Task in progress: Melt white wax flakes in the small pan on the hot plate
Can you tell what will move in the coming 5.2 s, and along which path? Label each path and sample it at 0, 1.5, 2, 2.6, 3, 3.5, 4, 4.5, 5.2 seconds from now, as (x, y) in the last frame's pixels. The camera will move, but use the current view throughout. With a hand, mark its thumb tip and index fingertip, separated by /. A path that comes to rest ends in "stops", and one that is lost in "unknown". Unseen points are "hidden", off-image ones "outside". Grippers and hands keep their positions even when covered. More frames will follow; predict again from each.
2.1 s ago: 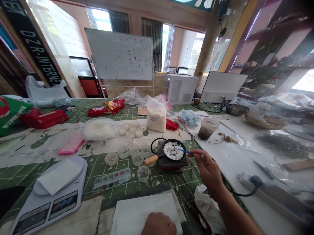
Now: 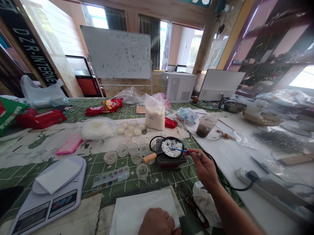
thin blue stirring stick: (181, 150) (182, 153) (183, 157) (181, 150) (182, 151) (181, 152) (189, 147) (184, 148) (189, 151)
right hand: (196, 152)/(191, 150) (198, 158)/(193, 156) (201, 157)/(195, 156) (196, 153)/(191, 151) (195, 158)/(189, 155) (196, 155)/(191, 153) (201, 151)/(196, 149) (195, 153)/(190, 150) (201, 156)/(196, 153)

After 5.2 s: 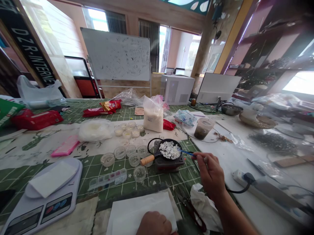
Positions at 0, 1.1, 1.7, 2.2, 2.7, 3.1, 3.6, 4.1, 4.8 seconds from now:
thin blue stirring stick: (186, 153) (180, 157) (175, 157) (185, 152) (184, 152) (180, 154) (186, 149) (186, 151) (183, 153)
right hand: (198, 158)/(193, 155) (192, 160)/(186, 157) (189, 161)/(184, 157) (199, 154)/(193, 152) (198, 154)/(193, 153) (193, 158)/(187, 155) (199, 151)/(194, 149) (196, 152)/(192, 153) (192, 150)/(188, 154)

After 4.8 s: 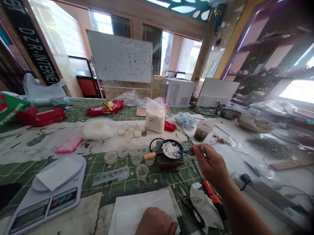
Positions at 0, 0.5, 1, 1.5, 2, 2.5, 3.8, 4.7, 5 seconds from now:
thin blue stirring stick: (184, 151) (182, 150) (189, 151) (187, 145) (186, 143) (177, 147) (185, 152) (186, 149) (183, 153)
right hand: (193, 149)/(189, 153) (193, 147)/(189, 148) (202, 148)/(198, 149) (199, 144)/(196, 145) (196, 139)/(192, 141) (189, 143)/(185, 144) (199, 151)/(193, 152) (196, 152)/(192, 151) (196, 155)/(191, 154)

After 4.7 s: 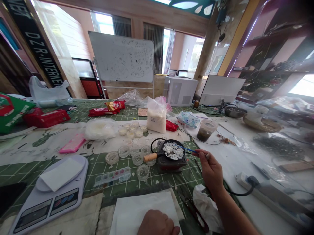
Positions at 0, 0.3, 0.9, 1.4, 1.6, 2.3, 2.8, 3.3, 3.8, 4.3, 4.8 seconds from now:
thin blue stirring stick: (188, 150) (184, 154) (190, 150) (186, 151) (185, 154) (184, 152) (184, 157) (183, 151) (182, 155) (182, 156) (179, 153)
left hand: (174, 225)/(167, 234) (173, 225)/outside (173, 225)/(167, 234) (172, 225)/(167, 233) (172, 224)/(167, 232) (172, 225)/(167, 233) (172, 225)/(165, 234) (172, 226)/(166, 234) (176, 225)/outside (175, 225)/(165, 234) (171, 212)/(154, 227)
right hand: (198, 153)/(194, 152) (199, 156)/(194, 155) (202, 153)/(199, 152) (200, 153)/(195, 152) (198, 155)/(193, 154) (199, 154)/(194, 152) (199, 158)/(193, 157) (196, 158)/(190, 154) (194, 162)/(188, 158) (194, 163)/(188, 160) (188, 162)/(183, 156)

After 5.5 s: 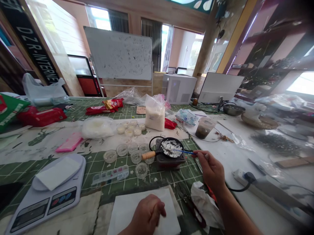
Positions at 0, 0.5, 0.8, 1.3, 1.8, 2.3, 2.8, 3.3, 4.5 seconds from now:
left hand: (162, 199)/(167, 208) (173, 215)/(167, 186) (179, 229)/(177, 194) outside/(181, 200) (176, 234)/(178, 199) (177, 234)/(178, 198) (177, 234)/(178, 198) (175, 232)/(178, 198) (173, 228)/(175, 195)
right hand: (198, 153)/(193, 152) (197, 152)/(193, 151) (194, 152)/(190, 150) (199, 152)/(195, 150) (194, 151)/(190, 148) (192, 154)/(187, 151) (187, 159)/(182, 153) (198, 156)/(193, 153) (201, 152)/(196, 153)

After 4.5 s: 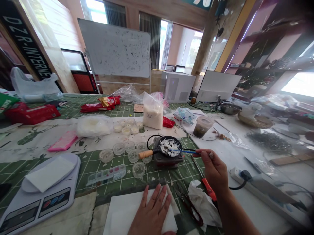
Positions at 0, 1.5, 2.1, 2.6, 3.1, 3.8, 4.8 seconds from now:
thin blue stirring stick: (185, 151) (185, 146) (181, 145) (176, 147) (173, 143) (177, 143) (180, 149)
left hand: (171, 229)/(172, 195) (172, 230)/(173, 196) (172, 221)/(169, 198) (164, 214)/(161, 222) stops
right hand: (199, 152)/(194, 153) (194, 143)/(193, 148) (191, 141)/(188, 143) (189, 141)/(186, 143) (186, 141)/(182, 142) (185, 143)/(181, 143) (194, 152)/(189, 149)

